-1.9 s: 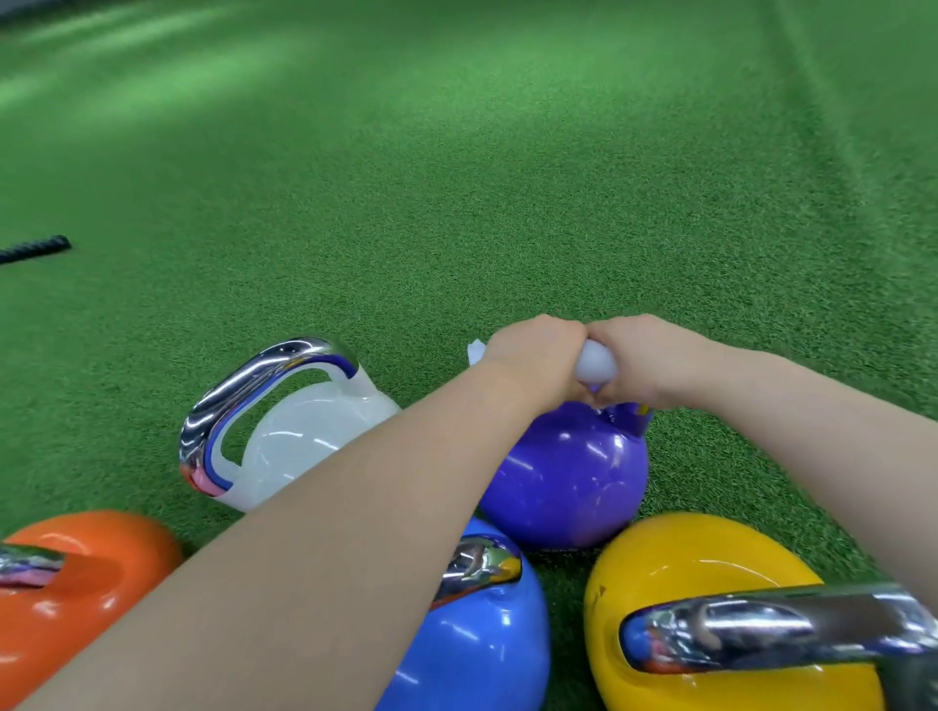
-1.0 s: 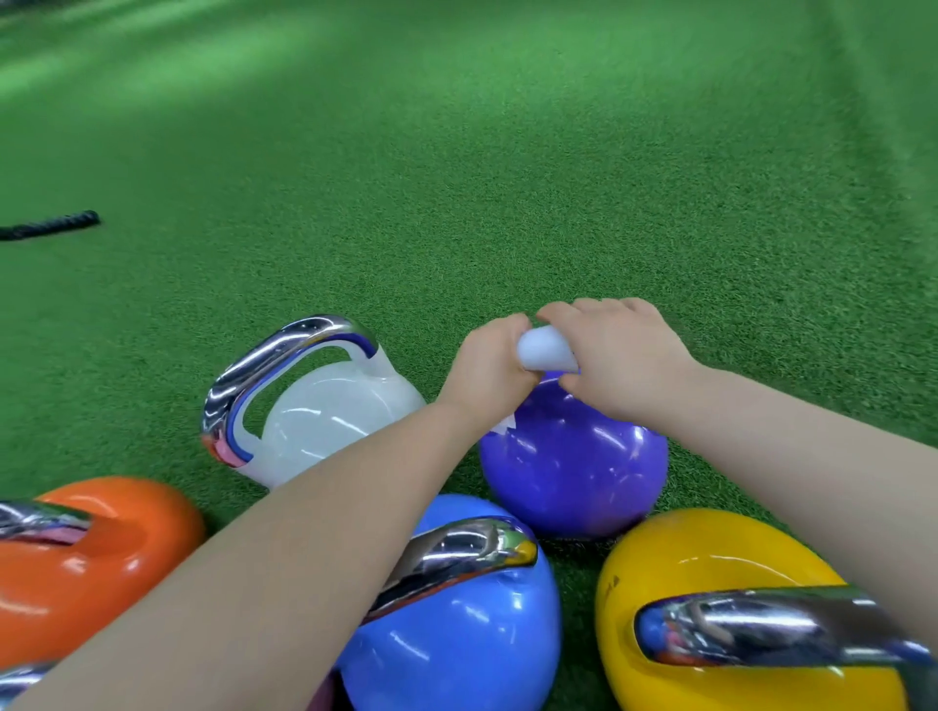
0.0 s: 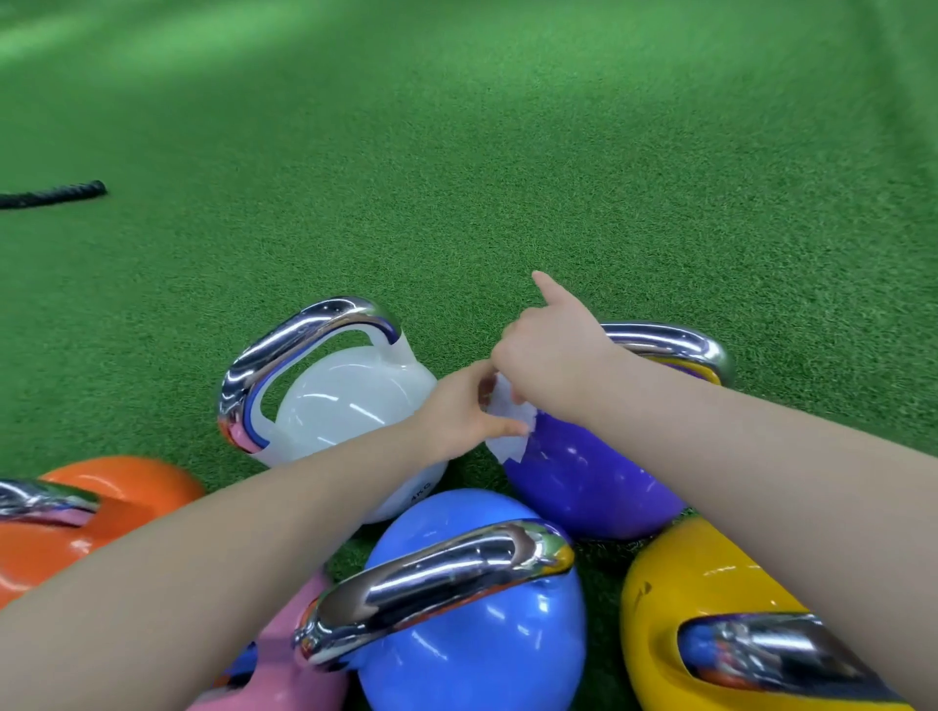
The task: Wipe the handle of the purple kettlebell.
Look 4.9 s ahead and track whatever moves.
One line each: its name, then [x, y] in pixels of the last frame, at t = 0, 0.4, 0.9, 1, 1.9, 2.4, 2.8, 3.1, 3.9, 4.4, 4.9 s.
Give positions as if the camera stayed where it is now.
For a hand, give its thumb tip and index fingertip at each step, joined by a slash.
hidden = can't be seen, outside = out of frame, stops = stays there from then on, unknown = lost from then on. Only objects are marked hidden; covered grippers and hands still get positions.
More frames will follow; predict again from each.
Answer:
white wet wipe: [509, 413] [517, 402] [523, 401] [522, 397] [550, 356] [567, 330] [592, 321] [610, 354] [607, 346] [691, 354] [609, 344]
left hand: [533, 431]/[522, 387] [528, 418]/[530, 399] [544, 412]/[533, 392] [541, 407]/[527, 391] [613, 354]/[602, 320] [675, 319]/[679, 306] [678, 379]/[672, 275] [602, 361]/[583, 337] [616, 360]/[589, 325] [690, 365]/[681, 318] [614, 366]/[589, 335]
right hand: [515, 365]/[519, 371] [552, 436]/[541, 437] [568, 433]/[566, 359] [568, 436]/[569, 358] [630, 428]/[633, 434] [751, 287]/[725, 311] [695, 284]/[661, 284] [640, 351]/[623, 322] [604, 341]/[609, 335] [655, 381]/[678, 366] [621, 343]/[616, 334]

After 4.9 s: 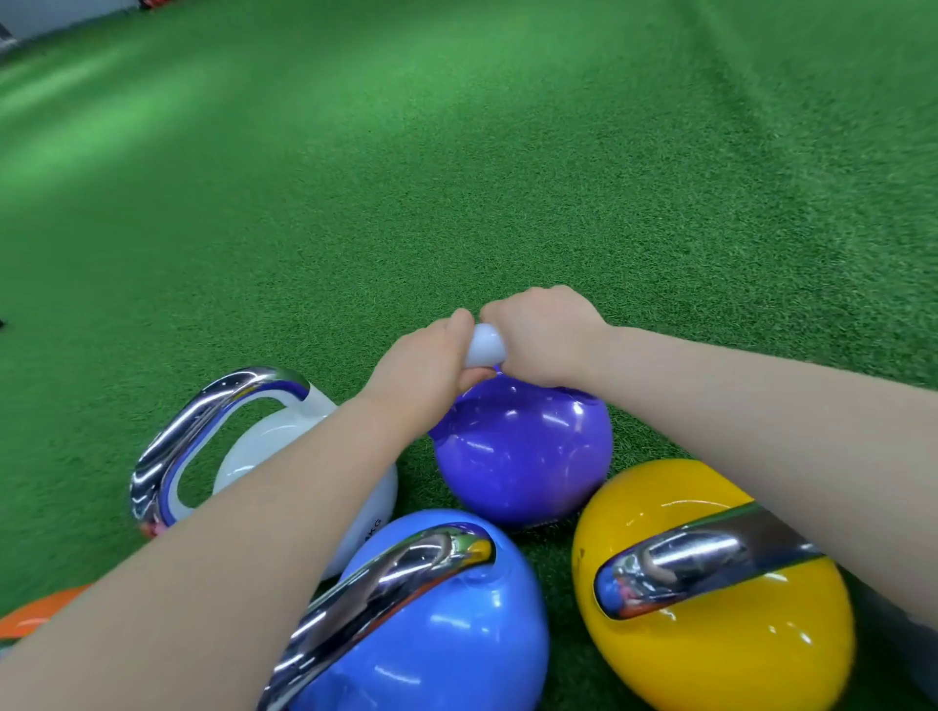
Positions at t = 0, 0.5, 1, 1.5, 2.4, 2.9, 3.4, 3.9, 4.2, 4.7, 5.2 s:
white wet wipe: [485, 346] [581, 344] [587, 368] [539, 337] [571, 326] [574, 309] [572, 331] [502, 345] [579, 351] [543, 370] [499, 394]
purple kettlebell with chrome handle: [523, 435] [523, 435] [523, 435] [518, 430] [532, 421] stops
left hand: [494, 364]/[465, 343] [564, 329]/[562, 302] [548, 358]/[559, 304] [491, 358]/[466, 341] [521, 337]/[472, 335] [521, 344]/[471, 336] [518, 345]/[468, 340] [517, 352]/[467, 344] [515, 364]/[479, 349] [453, 364]/[442, 310] [422, 373]/[424, 343]
right hand: [495, 343]/[489, 335] [554, 390]/[561, 366] [568, 362]/[542, 325] [542, 346]/[543, 344] [535, 338]/[542, 341] [532, 340]/[538, 330] [524, 342]/[529, 343] [501, 341]/[509, 333] [542, 355]/[552, 352] [505, 402]/[577, 355] [514, 375]/[497, 375]

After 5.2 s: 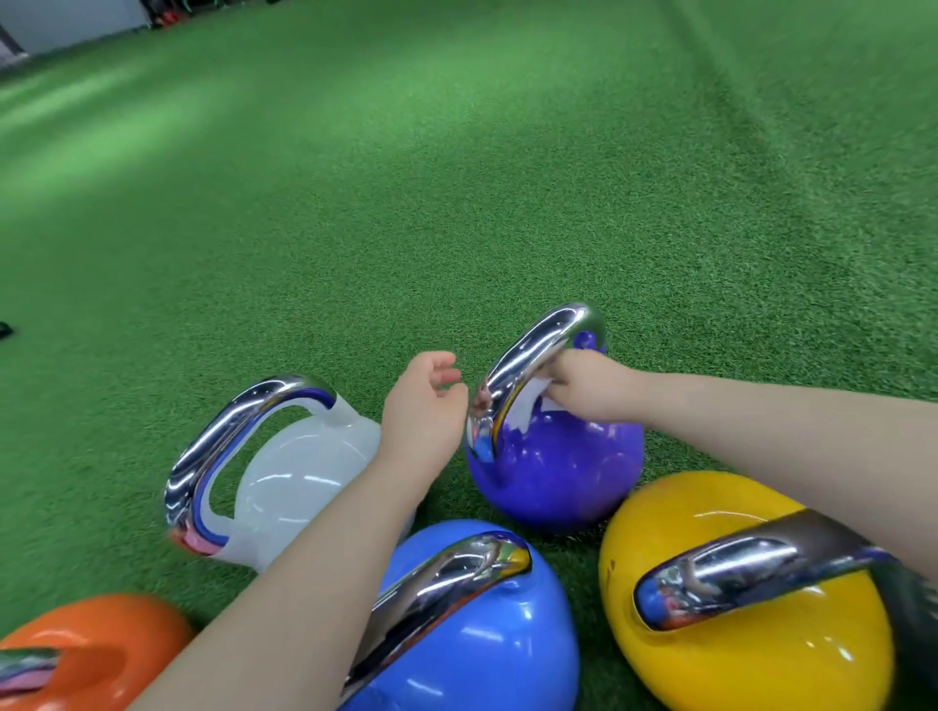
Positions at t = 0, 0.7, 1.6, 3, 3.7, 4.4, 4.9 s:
white wet wipe: [526, 405] [538, 444] [479, 422] [513, 371] [522, 350] [521, 366] [496, 405]
left hand: [455, 382]/[455, 353] [442, 438]/[452, 423] [447, 415]/[447, 417] [529, 375]/[499, 364] [529, 363]/[520, 364] [506, 378]/[509, 367] [533, 430]/[525, 407]
right hand: [541, 386]/[523, 386] [524, 431]/[513, 435] [482, 456]/[513, 460] [549, 423]/[545, 417] [586, 346]/[551, 310] [549, 342]/[531, 341] [542, 365]/[524, 336]

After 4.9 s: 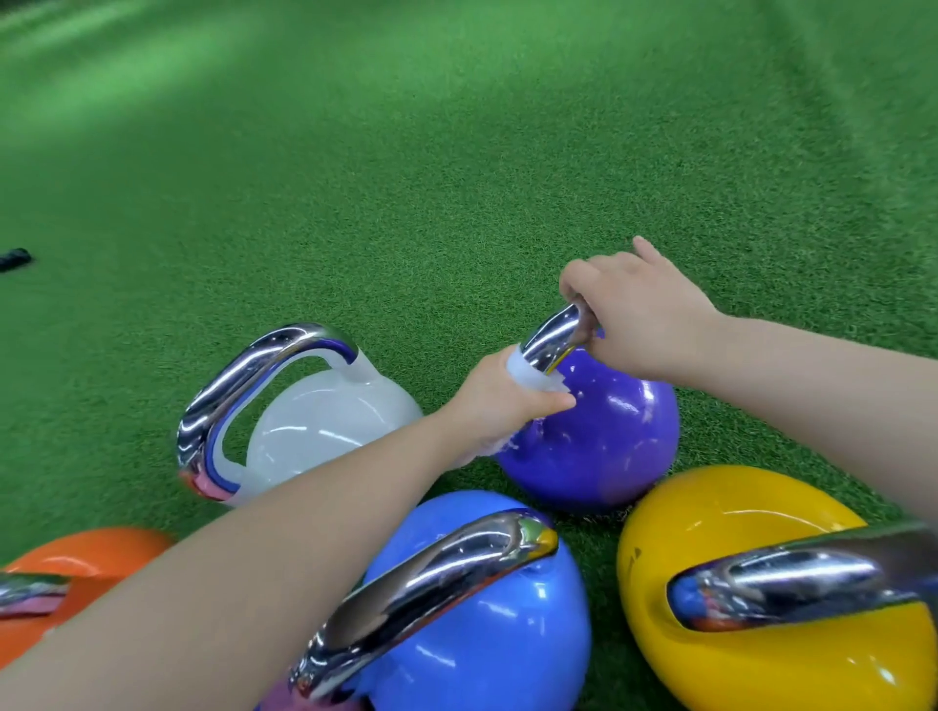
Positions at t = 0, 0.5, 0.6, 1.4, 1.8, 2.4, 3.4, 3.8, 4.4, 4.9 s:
white wet wipe: [531, 375] [526, 407] [525, 406] [525, 412] [517, 417] [521, 395] [500, 431] [514, 435] [520, 386] [589, 324]
left hand: [567, 405]/[562, 379] [578, 431]/[561, 413] [576, 429]/[562, 406] [508, 349]/[568, 384] [494, 346]/[550, 394] [500, 335]/[546, 374] [418, 345]/[431, 386] [479, 364]/[538, 392] [503, 307]/[554, 362] [567, 345]/[555, 311]
right hand: [585, 337]/[569, 302] [574, 470]/[593, 467] [559, 487]/[563, 489] [531, 449]/[506, 439] [514, 450]/[481, 405] [560, 435]/[503, 408] [538, 435]/[507, 408] [510, 426]/[501, 420] [564, 409]/[515, 385] [625, 360]/[593, 342]

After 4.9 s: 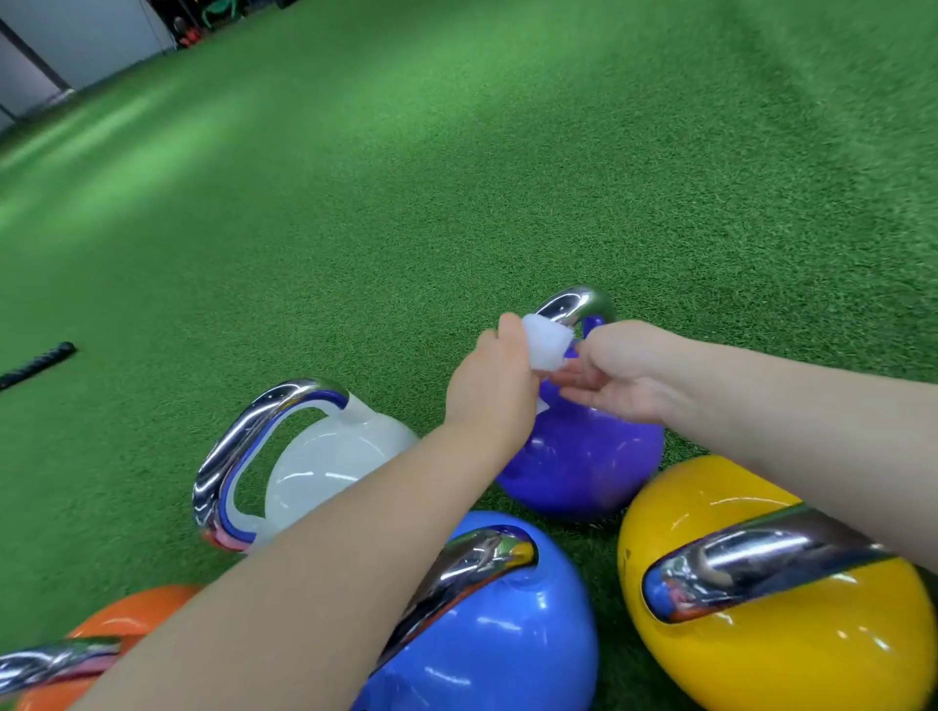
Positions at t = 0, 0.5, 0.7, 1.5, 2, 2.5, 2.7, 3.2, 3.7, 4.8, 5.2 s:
white wet wipe: [545, 343] [572, 321] [551, 340] [582, 318] [503, 380] [559, 324] [547, 362] [532, 352] [504, 370] [612, 304] [619, 323]
left hand: [528, 365]/[513, 335] [542, 340]/[543, 277] [518, 367]/[524, 298] [529, 346]/[538, 272] [528, 400]/[507, 370] [538, 322]/[534, 346] [524, 334]/[511, 360] [509, 347]/[515, 339] [469, 327]/[481, 329] [537, 338]/[521, 324] [512, 334]/[510, 339]
right hand: [585, 371]/[551, 359] [607, 317]/[597, 301] [616, 297]/[601, 270] [612, 277]/[552, 247] [516, 368]/[492, 344] [564, 330]/[549, 313] [545, 382]/[482, 290] [528, 371]/[527, 358] [501, 352]/[515, 354] [577, 327]/[586, 337] [564, 337]/[584, 337]

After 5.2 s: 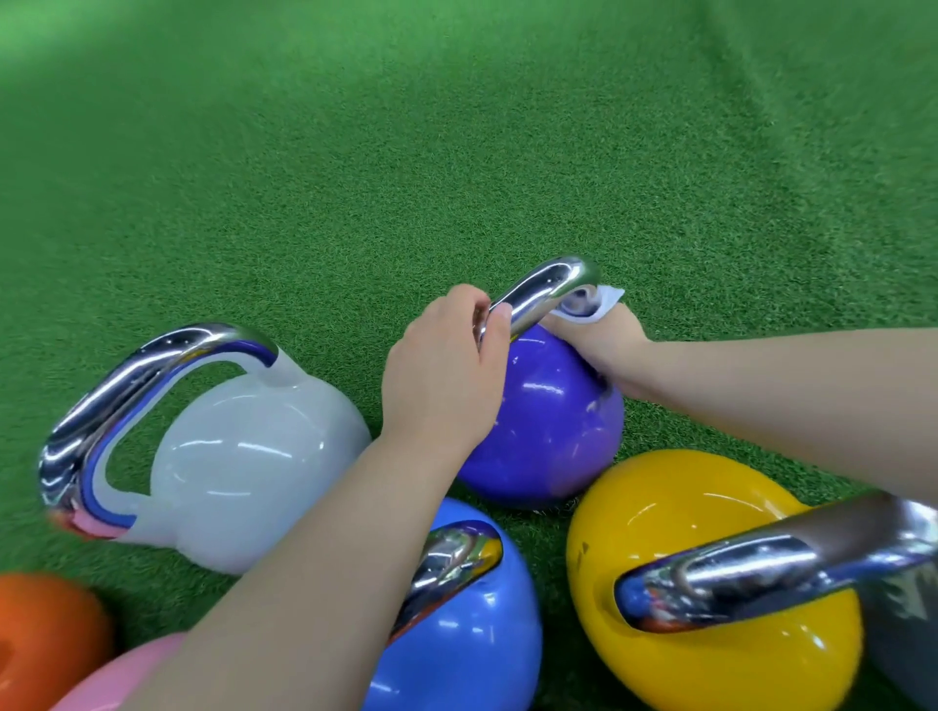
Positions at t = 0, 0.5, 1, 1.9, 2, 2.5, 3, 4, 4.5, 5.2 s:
white wet wipe: [594, 303] [592, 301] [593, 306] [595, 286] [597, 268] [578, 252] [594, 280] [503, 315] [399, 414] [125, 438]
left hand: [499, 297]/[491, 304] [498, 285]/[495, 279] [567, 183]/[583, 240] [567, 184]/[594, 316] [561, 174]/[580, 302] [623, 342]/[650, 347] [611, 351]/[579, 305] unknown
right hand: [536, 311]/[553, 315] [546, 326]/[543, 324] [556, 335]/[554, 328] [578, 341]/[554, 324] [555, 325]/[535, 304] [582, 327]/[572, 330] [623, 330]/[590, 328] [534, 328]/[486, 317] [425, 398]/[424, 416] [100, 424]/[84, 342]

